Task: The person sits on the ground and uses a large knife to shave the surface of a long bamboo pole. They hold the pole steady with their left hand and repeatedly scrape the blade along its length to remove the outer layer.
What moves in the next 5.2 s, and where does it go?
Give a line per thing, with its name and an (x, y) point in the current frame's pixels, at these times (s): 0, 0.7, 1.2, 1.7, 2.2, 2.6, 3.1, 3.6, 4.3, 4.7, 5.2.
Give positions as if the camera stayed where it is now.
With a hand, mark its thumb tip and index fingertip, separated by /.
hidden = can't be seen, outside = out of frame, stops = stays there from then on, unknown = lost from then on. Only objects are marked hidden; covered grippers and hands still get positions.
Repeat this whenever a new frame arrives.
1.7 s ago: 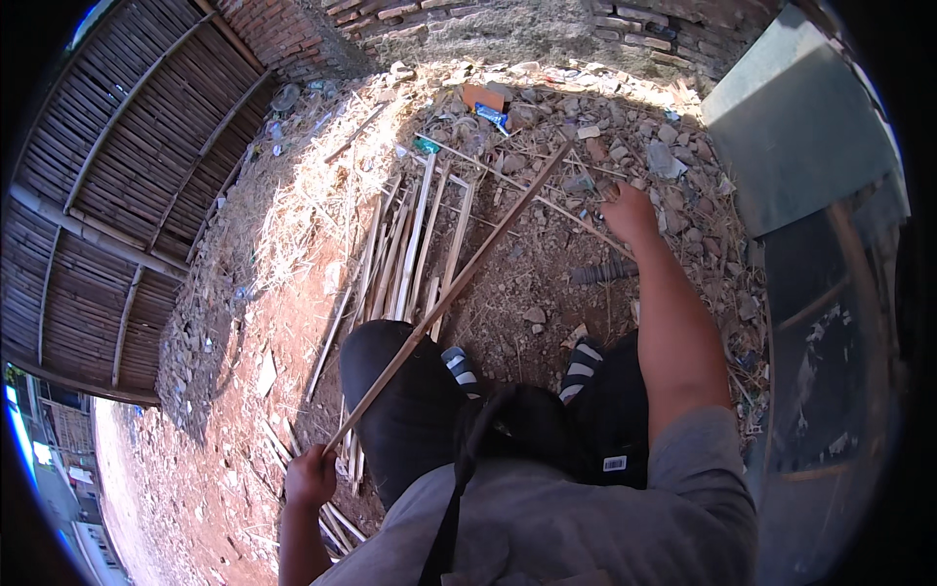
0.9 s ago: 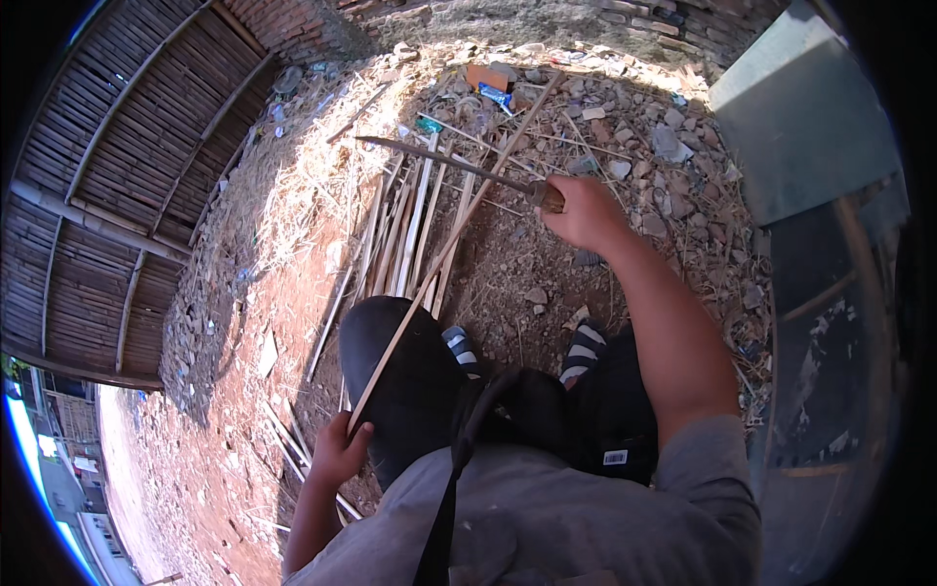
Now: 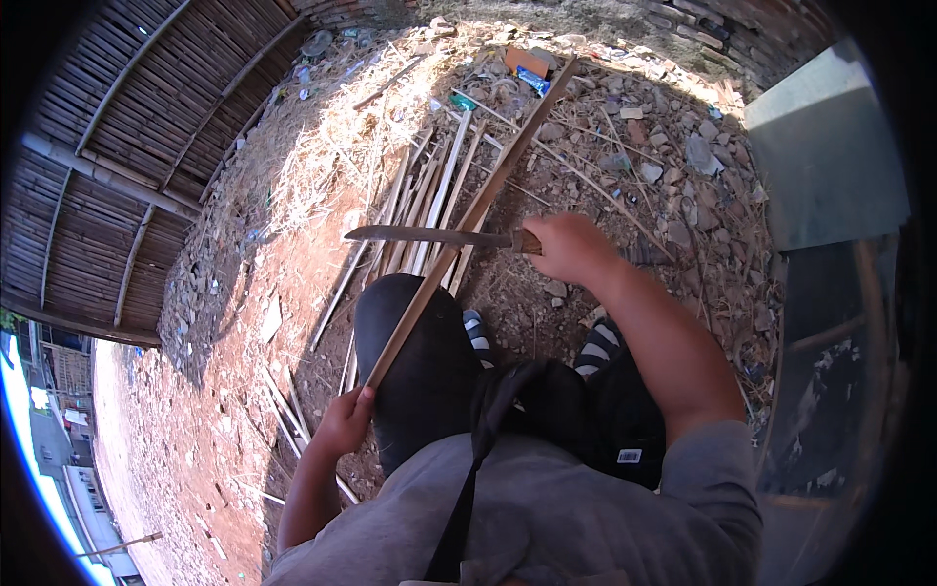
long bamboo strip: (468, 226) (466, 231) (471, 221) (481, 215) (482, 214) (490, 218) (487, 216) (485, 223) (464, 225) (461, 227) (468, 224)
large knife with wooden handle: (451, 237) (467, 212) (443, 251) (468, 227) (495, 179) (486, 209) (497, 188) (477, 236) (497, 197) (480, 227) (469, 234)
left hand: (370, 387)/(370, 412) (371, 389)/(365, 407) (372, 390)/(367, 407) (373, 390)/(366, 405) (370, 388)/(364, 404) (364, 386)/(364, 408) (363, 382)/(364, 409) (363, 381)/(364, 409) (385, 397)/(355, 398) stops
right hand: (536, 252)/(533, 237) (542, 247)/(540, 233) (542, 243)/(538, 229) (560, 228)/(558, 210) (573, 217)/(575, 204) (573, 235)/(575, 219) (588, 222)/(588, 208) (576, 241)/(572, 225) (564, 239)/(568, 220) (560, 248)/(564, 232) (545, 265)/(550, 247)

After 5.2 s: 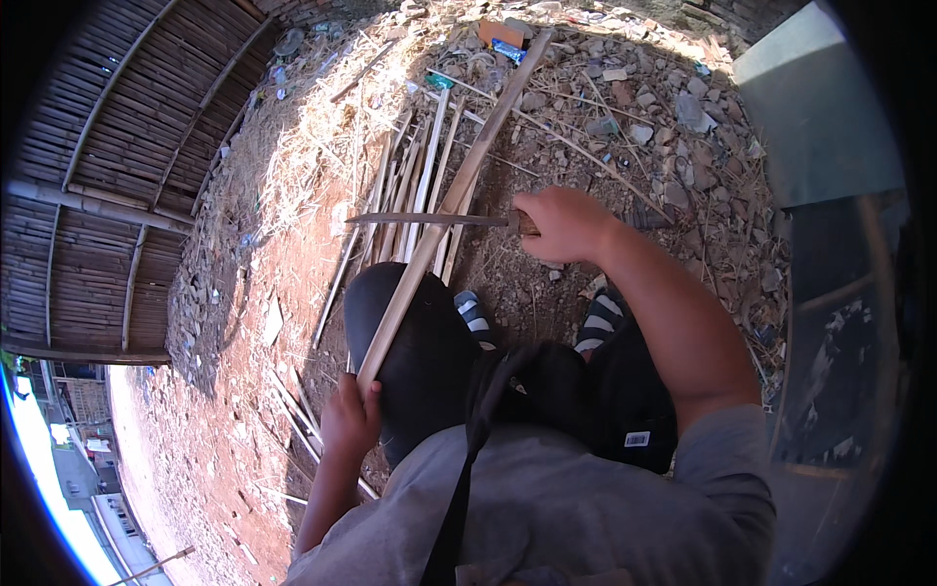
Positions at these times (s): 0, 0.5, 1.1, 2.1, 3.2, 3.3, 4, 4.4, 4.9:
long bamboo strip: (448, 209) (459, 209) (454, 214) (454, 200) (467, 208) (463, 201) (462, 196) (458, 191) (453, 189)
large knife with wooden handle: (447, 220) (424, 256) (451, 198) (472, 150) (471, 153) (439, 215) (454, 205) (451, 195) (437, 200)
right hand: (529, 243)/(533, 224) (512, 256)/(511, 234) (526, 227)/(526, 213) (540, 199)/(551, 174) (539, 209)/(543, 192) (530, 226)/(532, 208) (537, 221)/(543, 204) (526, 226)/(536, 200) (512, 218)/(526, 195)

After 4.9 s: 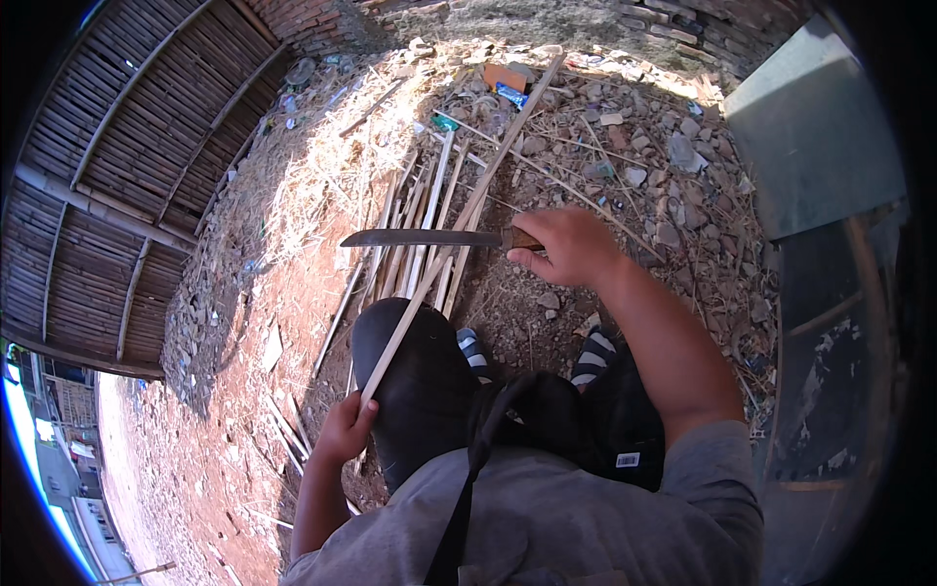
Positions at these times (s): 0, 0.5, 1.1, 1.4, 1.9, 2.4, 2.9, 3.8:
large knife with wooden handle: (447, 237) (442, 250) (468, 214) (433, 289) (451, 221) (464, 232) (442, 237) (444, 257)
right hand: (515, 256)/(529, 235) (509, 262)/(538, 241) (529, 249)/(544, 231) (498, 292)/(521, 263) (509, 251)/(535, 244) (518, 252)/(543, 245) (504, 260)/(534, 245) (501, 272)/(526, 254)

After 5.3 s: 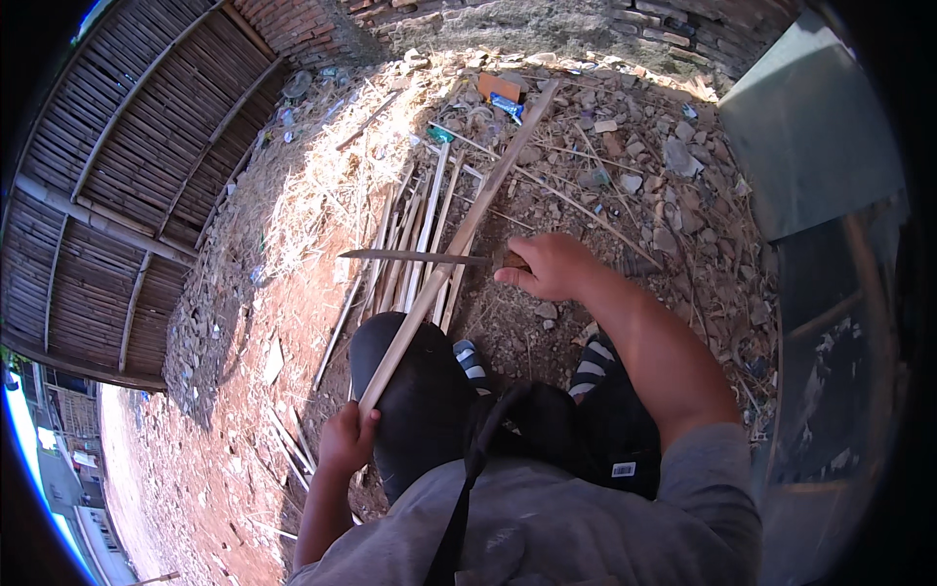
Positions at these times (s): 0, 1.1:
large knife with wooden handle: (439, 258) (472, 200)
right hand: (506, 268)/(532, 255) (517, 241)/(543, 240)

